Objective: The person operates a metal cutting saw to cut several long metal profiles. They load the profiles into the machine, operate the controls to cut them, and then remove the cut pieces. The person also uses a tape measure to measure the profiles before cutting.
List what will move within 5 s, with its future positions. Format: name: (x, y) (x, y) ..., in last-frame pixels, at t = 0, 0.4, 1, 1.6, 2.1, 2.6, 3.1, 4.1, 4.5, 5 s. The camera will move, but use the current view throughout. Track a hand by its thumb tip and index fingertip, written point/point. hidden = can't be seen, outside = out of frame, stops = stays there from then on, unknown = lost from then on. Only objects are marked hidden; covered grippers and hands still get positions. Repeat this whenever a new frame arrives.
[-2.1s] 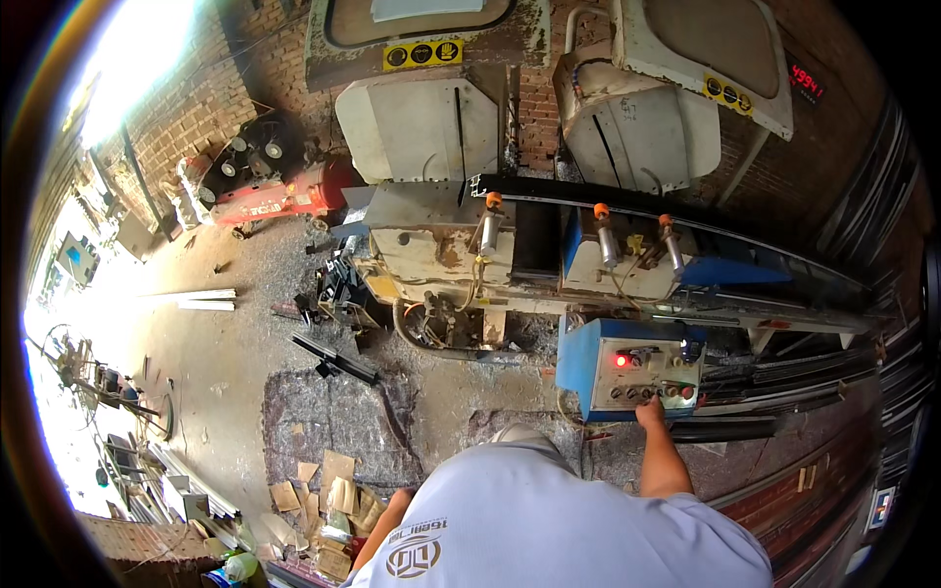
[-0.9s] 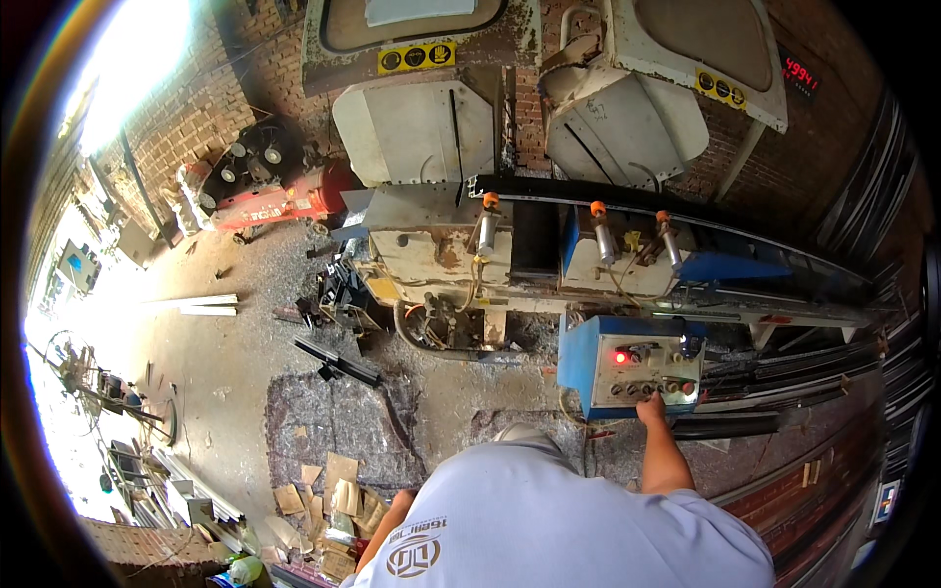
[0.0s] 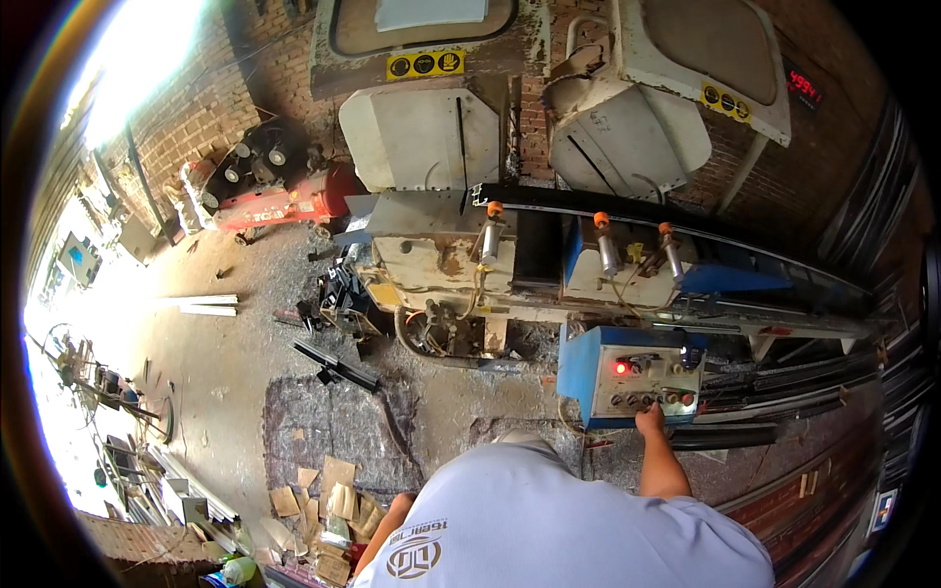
left hand: (423, 498)/(421, 496) (425, 494)/(421, 492) (448, 459)/(440, 463) (551, 284)/(550, 266) (547, 215)/(548, 191) (546, 206)/(547, 196) (544, 207)/(547, 194) (555, 206)/(557, 199) (555, 204)/(558, 196) (542, 211)/(545, 197)
right hand: (640, 412)/(648, 406) (641, 415)/(648, 412) (641, 418)/(647, 415) (638, 424)/(645, 417) (641, 435)/(650, 430) (641, 435)/(648, 431) (638, 435)/(644, 434) (678, 440)/(683, 439) (675, 440)/(679, 439) (652, 432)/(657, 430)

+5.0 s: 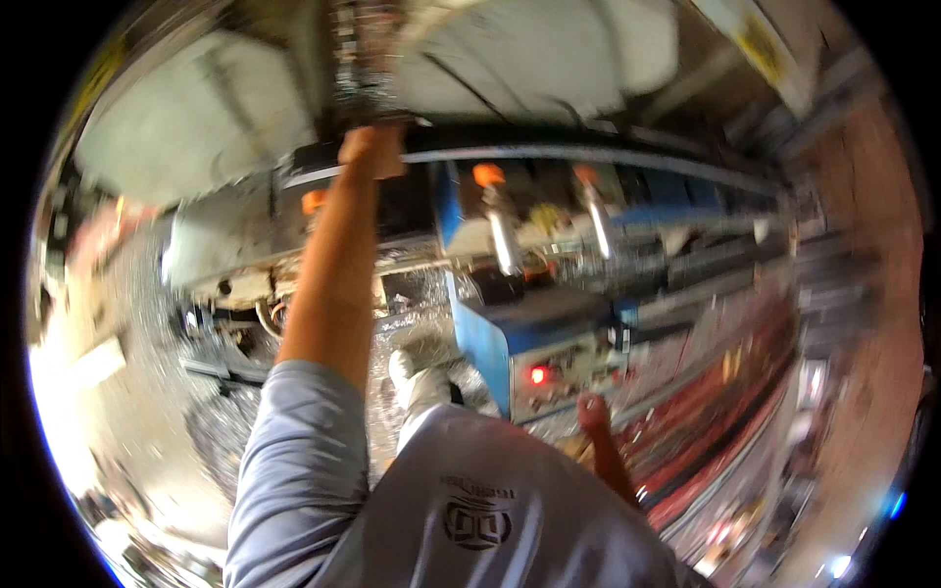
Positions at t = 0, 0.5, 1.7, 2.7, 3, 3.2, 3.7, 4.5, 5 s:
long black metal profile: (588, 147) (559, 137) (565, 135) (753, 218) stops
left hand: (389, 165)/(390, 137) (377, 156)/(384, 115) (379, 169)/(379, 125) (425, 507)/(416, 489) (425, 503)/(416, 484) (421, 509)/(405, 498) (387, 516)/(380, 510) (395, 515)/(388, 509) (394, 488)/(387, 482)
right hand: (578, 398)/(583, 393) (575, 395)/(580, 394) (584, 388)/(585, 387) (574, 401)/(582, 399) (575, 403)/(582, 399) (576, 396)/(583, 394) (582, 383)/(586, 381) (574, 386)/(593, 364) (569, 389)/(592, 361)

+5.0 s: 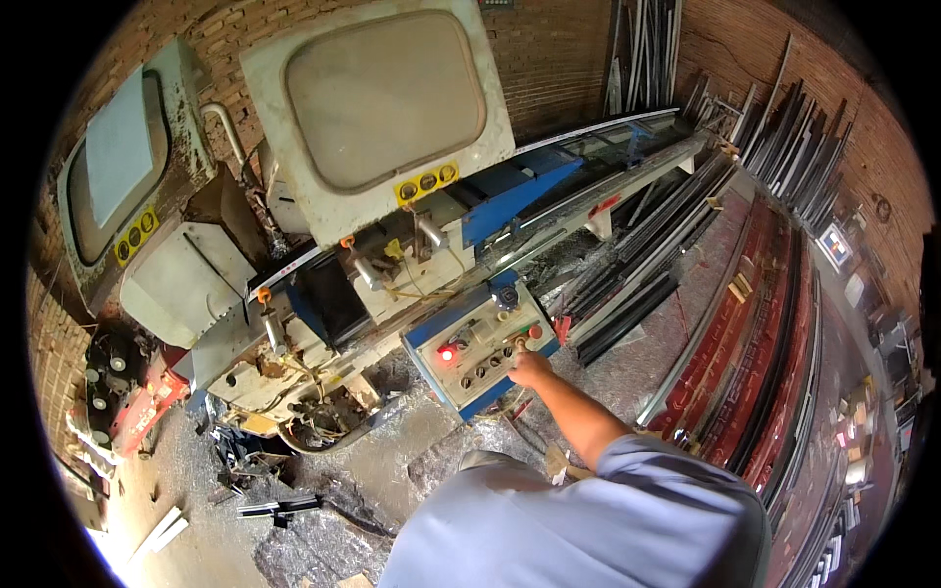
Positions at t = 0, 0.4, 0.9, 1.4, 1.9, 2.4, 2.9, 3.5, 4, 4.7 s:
short black mitred profile piece: hidden hidden hidden hidden hidden hidden (289, 267) (295, 266) (274, 270) (305, 305)
left hand: (413, 531)/(409, 530) (412, 539)/(408, 538) (423, 557)/(419, 555) (429, 571)/(426, 572) (427, 569)/(423, 571) (431, 575)/(428, 579) (422, 566)/(424, 569) (347, 536)/(350, 541) (267, 461)/(266, 457) (241, 343)/(235, 334)
right hand: (512, 372)/(522, 342) (506, 372)/(519, 348) (510, 363)/(518, 358) (509, 375)/(518, 372) (510, 351)/(518, 338) (515, 355)/(513, 341) (426, 357)/(425, 353) (311, 276)/(317, 282) (289, 272)/(285, 279) (321, 321)/(320, 321)

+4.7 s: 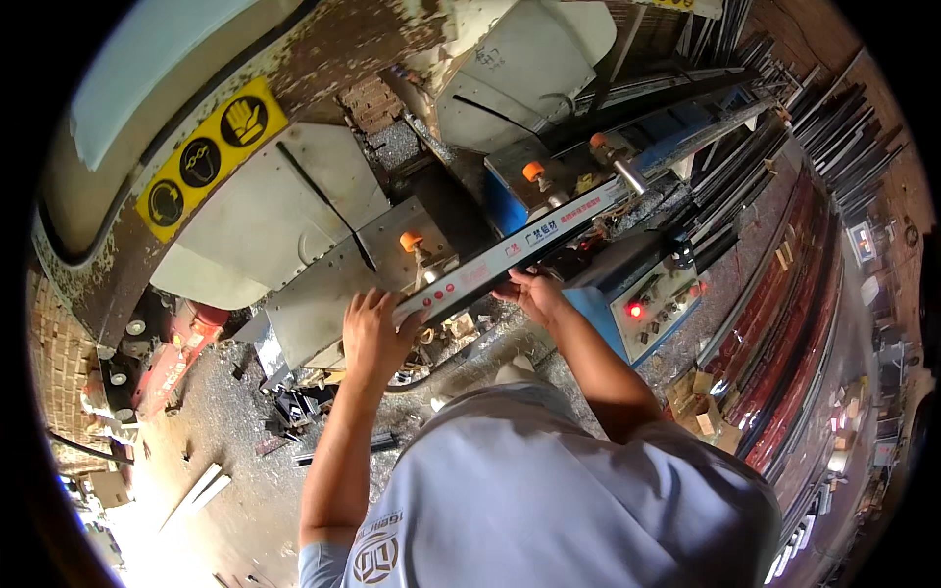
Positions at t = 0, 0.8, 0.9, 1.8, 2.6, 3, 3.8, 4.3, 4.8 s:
black and blue tape measure: (681, 254) (678, 251) (673, 253) (534, 333) (507, 362) (416, 446) (447, 351) (447, 347) (366, 379)
left hand: (419, 315)/(402, 300) (436, 312)/(421, 315) (436, 313)/(421, 315) (535, 330)/(524, 328) (521, 373)/(499, 351) (432, 427)/(425, 435) (455, 328)/(441, 347) (455, 325)/(441, 345) (389, 355)/(379, 372)
right hand: (511, 268)/(505, 266) (670, 256)/(688, 243) (669, 258)/(685, 243) (549, 350)/(522, 311) (518, 375)/(496, 360) (560, 271)/(553, 261) (486, 231)/(465, 234) (493, 225)/(468, 236) (491, 228)/(474, 240)

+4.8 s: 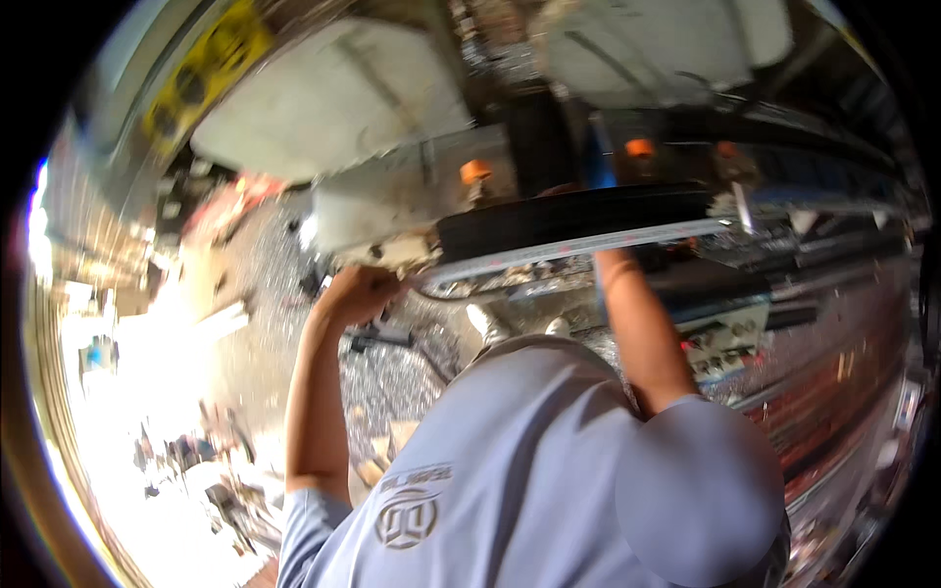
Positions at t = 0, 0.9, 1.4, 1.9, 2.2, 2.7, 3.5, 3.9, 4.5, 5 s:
short black mitred profile piece: (576, 218) (576, 218) (576, 218) (576, 218) (576, 218) (594, 204) (592, 202) (576, 204) stops
black and blue tape measure: (368, 301) (352, 288) (371, 325) (488, 341) (610, 343) (761, 311) stops
black marker pen: hidden hidden hidden hidden hidden hidden (700, 288) (547, 160) (574, 158) (594, 196)
left hand: (407, 283)/(393, 293) (389, 270)/(376, 278) (407, 311)/(403, 314) (503, 286)/(499, 301) (585, 313)/(582, 313) (511, 245)/(523, 196) (519, 223)/(513, 179) (514, 197)/(503, 180) (506, 190)/(497, 193) (517, 190)/(505, 187)
right hand: (575, 190)/(552, 194) (589, 178)/(559, 181) (582, 182)/(564, 178) (542, 353)/(535, 305) (594, 375)/(600, 309) (739, 320)/(768, 300) (690, 289)/(692, 279) (551, 147)/(554, 157) (573, 141)/(566, 154) (575, 193)/(578, 190)

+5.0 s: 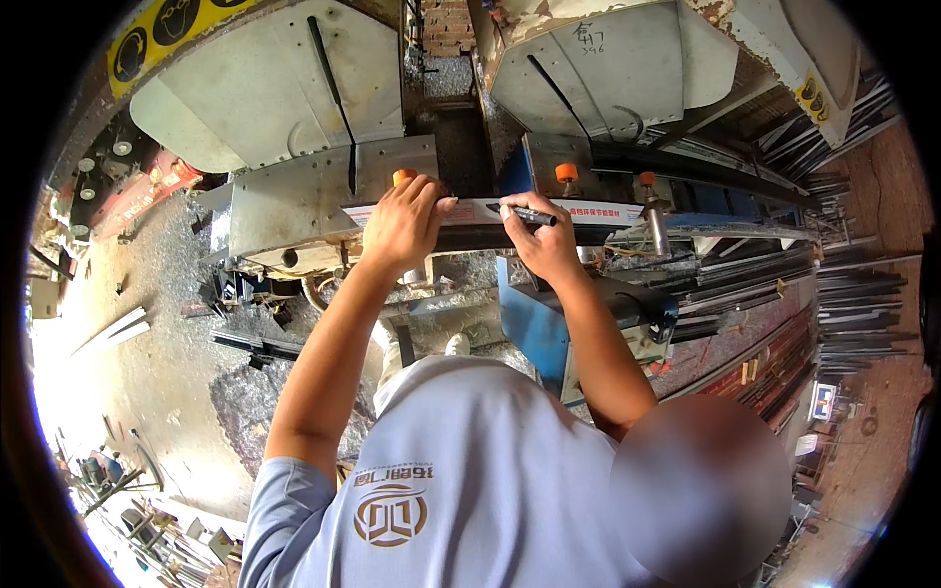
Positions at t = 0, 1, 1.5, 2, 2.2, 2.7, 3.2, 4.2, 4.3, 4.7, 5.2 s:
short black mitred profile piece: (494, 223) (493, 220) (503, 210) (486, 246) (455, 327) (390, 483) (406, 535) (432, 511) stops
black marker pen: (525, 215) (485, 197) (617, 316) hidden hidden hidden hidden hidden hidden hidden hidden
left hand: (450, 202)/(437, 198) (446, 214)/(434, 200) (461, 233)/(445, 186) (457, 296)/(424, 262) (432, 395)/(392, 389) (400, 556)/(396, 552) outside (501, 526)/(506, 524) (504, 527)/(512, 524) (505, 537)/(503, 532) (436, 574)/(436, 571)
right hand: (507, 211)/(509, 207) (475, 193)/(472, 196) (602, 306)/(596, 320) (568, 331)/(567, 344) (483, 359)/(467, 354) (392, 507)/(396, 502) (407, 552)/(412, 546) (414, 476)/(411, 475) (440, 472)/(438, 468) (377, 463)/(373, 456) (454, 378)/(450, 366)

